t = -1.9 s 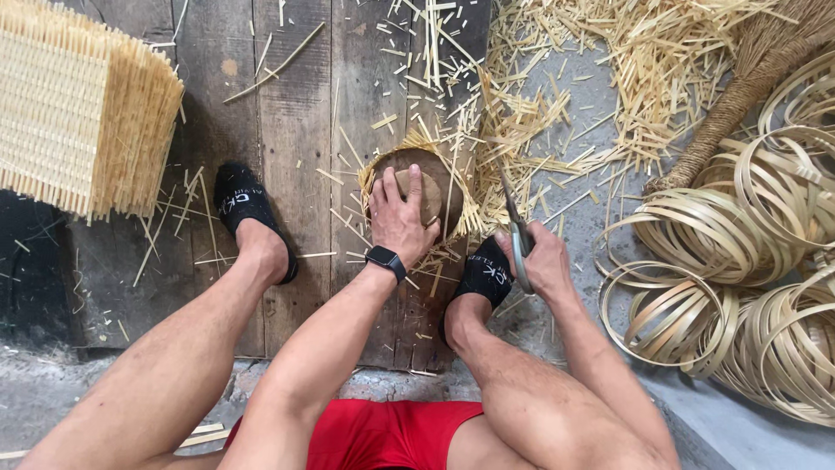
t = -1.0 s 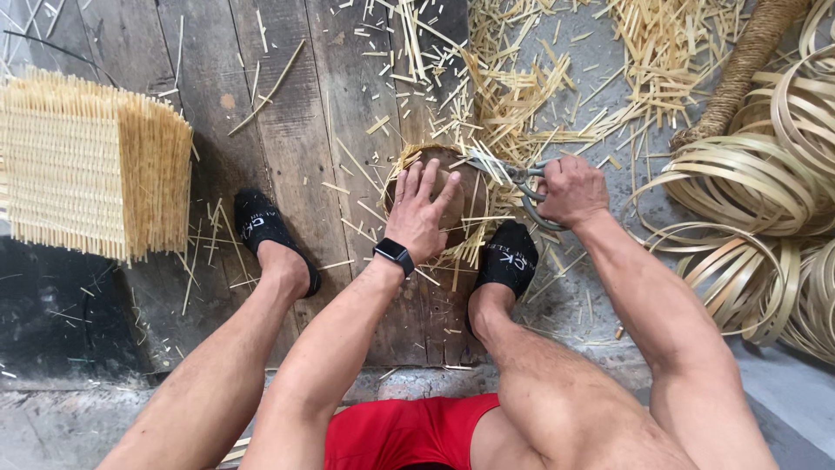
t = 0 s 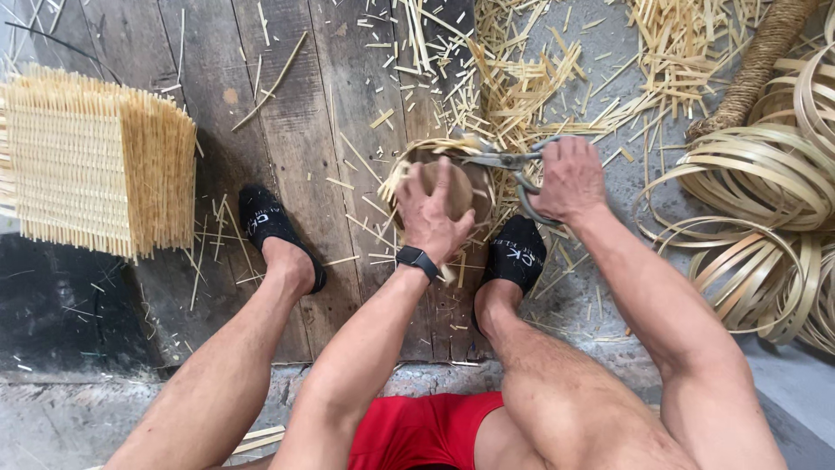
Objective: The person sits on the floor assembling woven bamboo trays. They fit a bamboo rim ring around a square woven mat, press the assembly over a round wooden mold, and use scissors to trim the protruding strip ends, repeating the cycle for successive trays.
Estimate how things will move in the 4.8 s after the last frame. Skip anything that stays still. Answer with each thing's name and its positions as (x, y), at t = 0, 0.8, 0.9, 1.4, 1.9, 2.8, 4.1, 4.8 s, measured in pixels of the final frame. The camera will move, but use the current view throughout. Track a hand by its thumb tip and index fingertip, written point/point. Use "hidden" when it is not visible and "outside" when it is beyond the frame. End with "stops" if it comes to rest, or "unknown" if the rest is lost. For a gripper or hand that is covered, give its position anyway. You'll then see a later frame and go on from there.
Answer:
large metal scissors: (514, 162) (528, 158) (525, 156) (504, 163) (501, 159) (505, 161) (585, 128) (583, 121)
round wooden mold: (444, 193) (437, 189) (438, 190) (443, 199) (435, 195) (436, 195) (441, 210) (441, 214)
round woven bamboo tray: (441, 191) (436, 189) (436, 190) (440, 197) (432, 193) (435, 196) (441, 208) (443, 212)
left hand: (470, 219)/(447, 155) (468, 211)/(417, 157) (466, 217)/(428, 157) (463, 231)/(449, 161) (446, 235)/(455, 173) (457, 230)/(449, 165) (419, 161)/(403, 146) (412, 153)/(409, 153)
right hand: (534, 181)/(556, 163) (543, 182)/(570, 156) (539, 183)/(566, 153) (530, 185)/(549, 166) (524, 172)/(538, 158) (531, 170)/(545, 156) (556, 179)/(580, 157) (483, 200)/(495, 197)

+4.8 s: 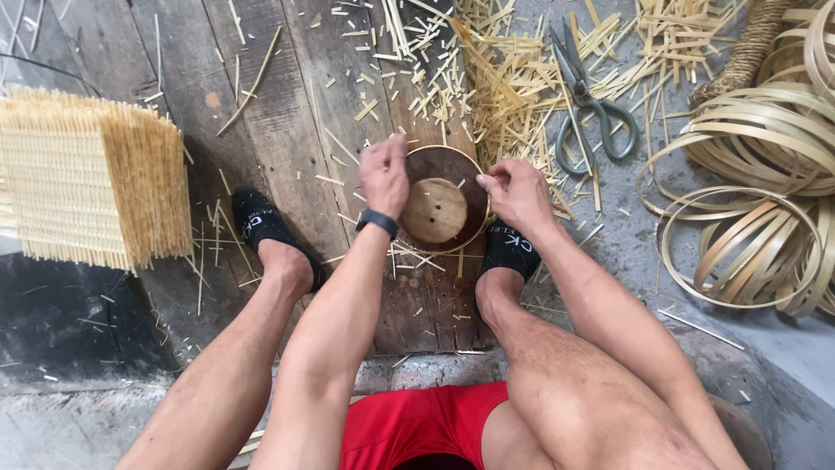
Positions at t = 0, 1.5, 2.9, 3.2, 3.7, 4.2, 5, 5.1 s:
round wooden mold: (438, 200) (437, 234) (413, 178) (334, 175) (265, 224) (265, 224) hidden hidden
round woven bamboo tray: (438, 198) (446, 175) hidden hidden hidden hidden hidden hidden
square woven bamboo mat: (55, 183) (55, 183) (55, 183) (55, 183) (21, 158) (294, 124) (397, 178) (396, 179)
left hand: (402, 139)/(399, 139) (435, 209)/(417, 189) (422, 157)/(436, 160) (365, 148)/(367, 141) (113, 177)/(75, 170) (315, 211)/(323, 181) (355, 192)/(351, 187) (353, 195)/(346, 185)
right hand: (479, 183)/(492, 179) (450, 202)/(462, 184) (510, 163)/(477, 151) (454, 162)/(444, 161) (484, 163)/(476, 167) (484, 160)/(466, 155) (475, 160)/(488, 144) (546, 127)/(559, 112)

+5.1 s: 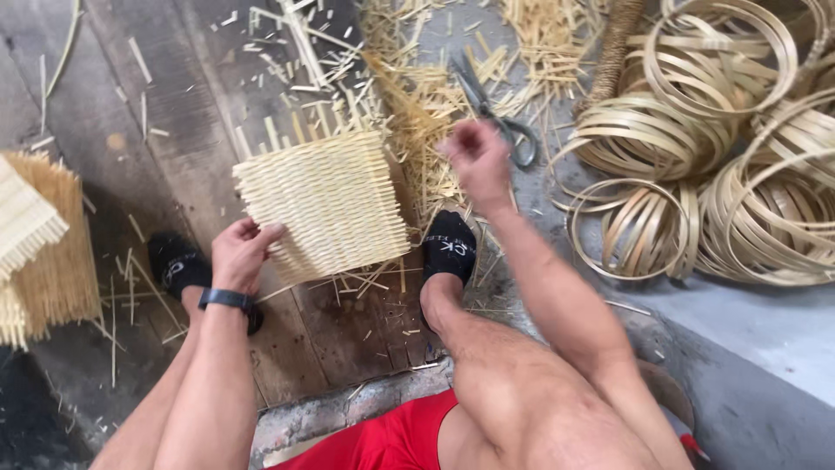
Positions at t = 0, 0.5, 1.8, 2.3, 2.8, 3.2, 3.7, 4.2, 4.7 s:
bamboo rim ring: (720, 55) (731, 53) (328, 347) (186, 160) (241, 222) (254, 206) (192, 202) (210, 180) (213, 184)
left hand: (280, 225)/(273, 217) (176, 216)/(141, 218) (183, 149)/(266, 235) (76, 167)/(132, 169) (138, 152)/(156, 189) (115, 172)/(181, 189) (89, 176)/(133, 210) (150, 203)/(190, 227) (145, 197)/(181, 223)
right hand: (453, 143)/(462, 130) (704, 89)/(699, 98) (280, 242)/(270, 241) (350, 72)/(316, 115) (352, 111)/(341, 170) (380, 101)/(357, 157) (358, 160)/(349, 215) (361, 152)/(327, 170) (345, 171)/(328, 193)

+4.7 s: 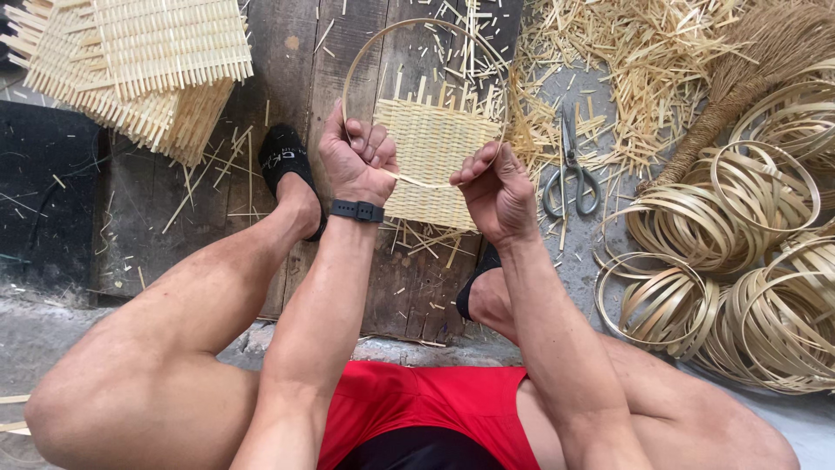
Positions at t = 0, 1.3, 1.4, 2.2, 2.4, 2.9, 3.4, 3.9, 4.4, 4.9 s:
square woven bamboo mat: (433, 162) (433, 162) (433, 162) (433, 162) (433, 162) (433, 162) (449, 152) (436, 164) (437, 164) (451, 169)
bamboo rim ring: (428, 103) (430, 170) (429, 172) (431, 173) (433, 172) (431, 175) (444, 174) (434, 181) (431, 172) (435, 173)
left hand: (332, 99)/(349, 130) (382, 156)/(379, 154) (381, 161)/(377, 156) (383, 162)/(378, 157) (383, 161)/(379, 157) (383, 164)/(380, 158) (438, 133)/(440, 128) (437, 131)/(433, 138) (451, 151)/(440, 128) (429, 223)/(433, 209)
right hand: (507, 142)/(484, 152) (477, 167)/(483, 159) (476, 170)/(482, 162) (477, 170)/(482, 168) (478, 169)/(484, 166) (475, 171)/(483, 170) (404, 210)/(405, 174) (448, 133)/(446, 132) (555, 128)/(552, 134) (556, 205)/(574, 195)

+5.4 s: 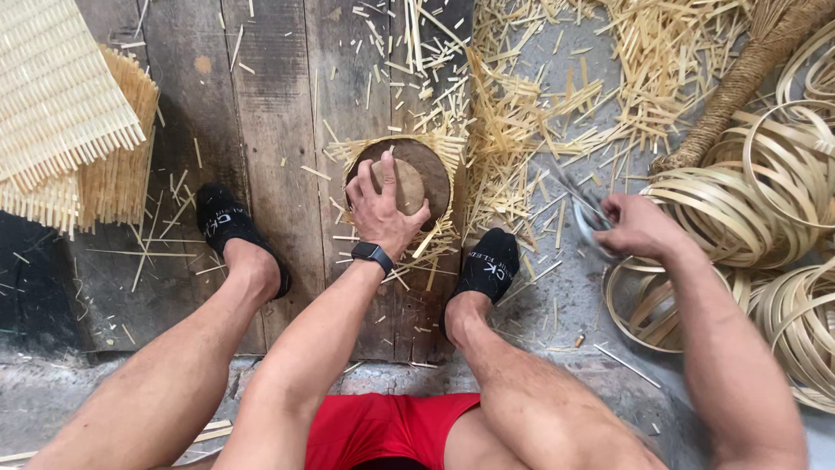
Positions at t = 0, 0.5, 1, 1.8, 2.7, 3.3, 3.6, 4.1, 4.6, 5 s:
large metal scissors: (583, 209) (614, 84) (549, 183) (486, 191) (475, 172) (473, 173) (470, 170) (467, 163) (479, 168) (480, 164)
left hand: (427, 203)/(388, 150) (435, 204)/(395, 153) (431, 220)/(429, 159) (441, 218)/(410, 164) (417, 234)/(430, 177) (432, 219)/(394, 163) (438, 227)/(417, 163) (423, 234)/(430, 173) (427, 231)/(417, 168) (415, 237)/(427, 174)
right hand: (589, 241)/(602, 227) (579, 119)/(588, 126) (522, 217)/(522, 209) (499, 217)/(525, 202) (502, 193)/(523, 176) (504, 183)/(517, 179) (500, 193)/(518, 177) (499, 184)/(515, 171) (498, 178)/(522, 174) (506, 176)/(517, 171)

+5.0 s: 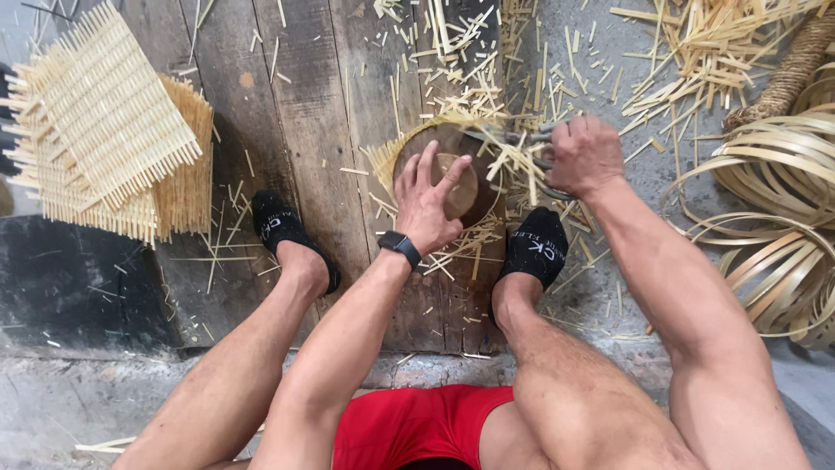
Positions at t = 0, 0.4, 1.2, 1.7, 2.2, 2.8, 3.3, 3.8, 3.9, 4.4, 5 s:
large metal scissors: (524, 141) (523, 138) (529, 127) (545, 134) (549, 159) (528, 150) (520, 148) (586, 133) (613, 119) stops
round wooden mold: (447, 178) (450, 179) (461, 191) (462, 185) (456, 180) (460, 185) (455, 189) (451, 190) (452, 189) (460, 206) (459, 202)
square woven bamboo mat: (442, 174) (446, 174) (461, 186) (462, 181) (456, 176) (460, 183) (455, 187) (451, 190) (452, 189) (460, 204) (459, 201)
bamboo rim ring: (447, 176) (450, 177) (461, 188) (462, 184) (456, 180) (460, 183) (455, 187) (451, 190) (452, 189) (460, 204) (459, 201)
left hand: (459, 223)/(466, 155) (471, 216)/(469, 153) (453, 159)/(446, 141) (446, 140)/(399, 103) (476, 214)/(442, 147) (477, 216)/(470, 150) (467, 224)/(483, 167) (468, 228)/(475, 167) (475, 211)/(437, 166) (454, 146)/(446, 150) (413, 189)/(408, 188)
right hand: (554, 149)/(566, 142) (565, 154)/(576, 146) (499, 172)/(520, 153) (536, 172)/(567, 166) (574, 170)/(589, 160) (558, 166)/(583, 149) (556, 161)/(574, 146) (592, 150)/(615, 147) (593, 153)/(638, 137) (500, 184)/(505, 181) (504, 201)/(514, 204)

